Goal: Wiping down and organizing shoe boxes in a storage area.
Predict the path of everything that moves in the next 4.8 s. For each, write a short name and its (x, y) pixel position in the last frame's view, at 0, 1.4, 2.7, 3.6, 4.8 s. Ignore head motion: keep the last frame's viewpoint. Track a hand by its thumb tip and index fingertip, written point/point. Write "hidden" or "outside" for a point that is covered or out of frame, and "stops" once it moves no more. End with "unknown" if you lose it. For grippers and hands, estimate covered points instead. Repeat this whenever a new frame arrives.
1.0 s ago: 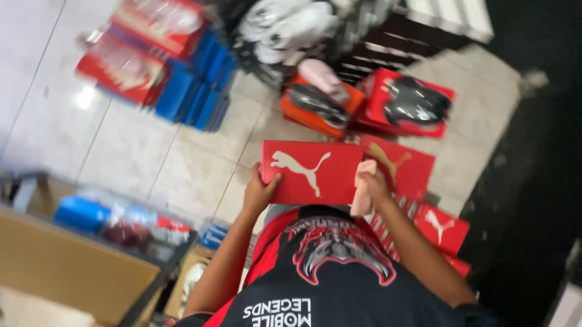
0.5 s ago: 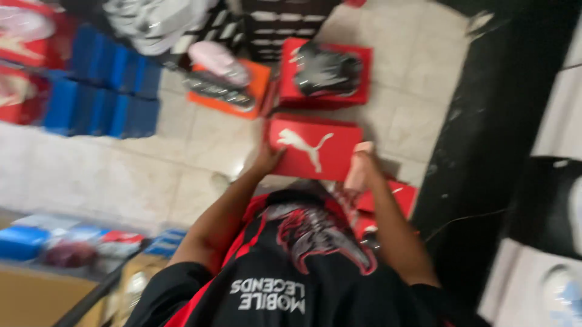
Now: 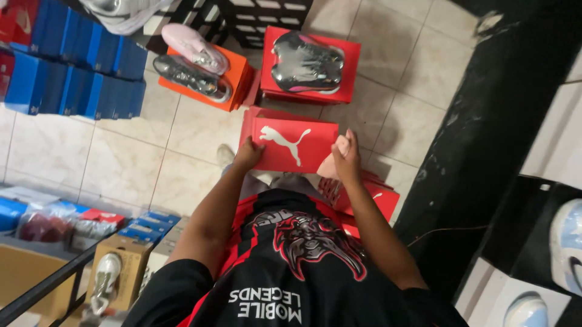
pink cleaning cloth: (333, 158) (281, 123) (326, 118) (327, 115) (286, 105)
left hand: (265, 146)/(251, 136) (258, 130)/(255, 114) (211, 130)/(225, 126) (251, 133)/(242, 118) (259, 137)/(241, 121)
right hand: (330, 145)/(348, 130) (270, 138)/(270, 123) (306, 137)/(312, 120) (307, 118)/(314, 112) (273, 102)/(277, 108)

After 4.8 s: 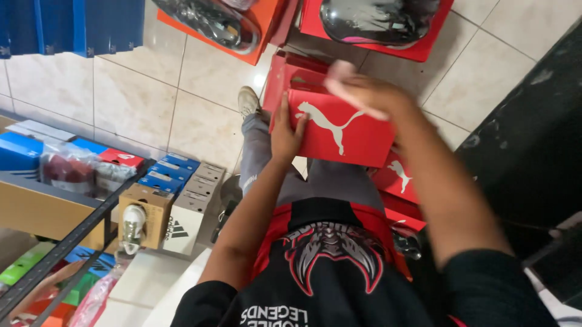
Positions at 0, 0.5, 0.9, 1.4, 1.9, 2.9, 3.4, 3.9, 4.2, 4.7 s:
red Puma shoe box with white logo: (338, 128) (340, 127) (339, 124) (336, 123) (334, 115) (337, 117) (339, 122) (341, 123) (339, 124) (350, 127)
pink cleaning cloth: (350, 88) (371, 97) (346, 87) (319, 85) (388, 143) (386, 158) (386, 164) (391, 161) (413, 99) (381, 118)
left hand: (307, 117)/(285, 93) (307, 115)/(287, 92) (307, 112)/(287, 89) (303, 112)/(282, 88) (304, 110)/(279, 87) (309, 109)/(285, 83) (311, 109)/(286, 82) (312, 111)/(288, 83) (314, 112)/(289, 84) (289, 114)/(270, 90)
right hand: (336, 88)/(336, 86) (357, 93)/(352, 91) (333, 84)/(330, 76) (322, 87)/(312, 76) (399, 134)/(393, 125) (387, 143)/(383, 140) (388, 144)/(382, 142) (393, 141)/(386, 137) (415, 107)/(410, 105) (335, 143)/(368, 120)

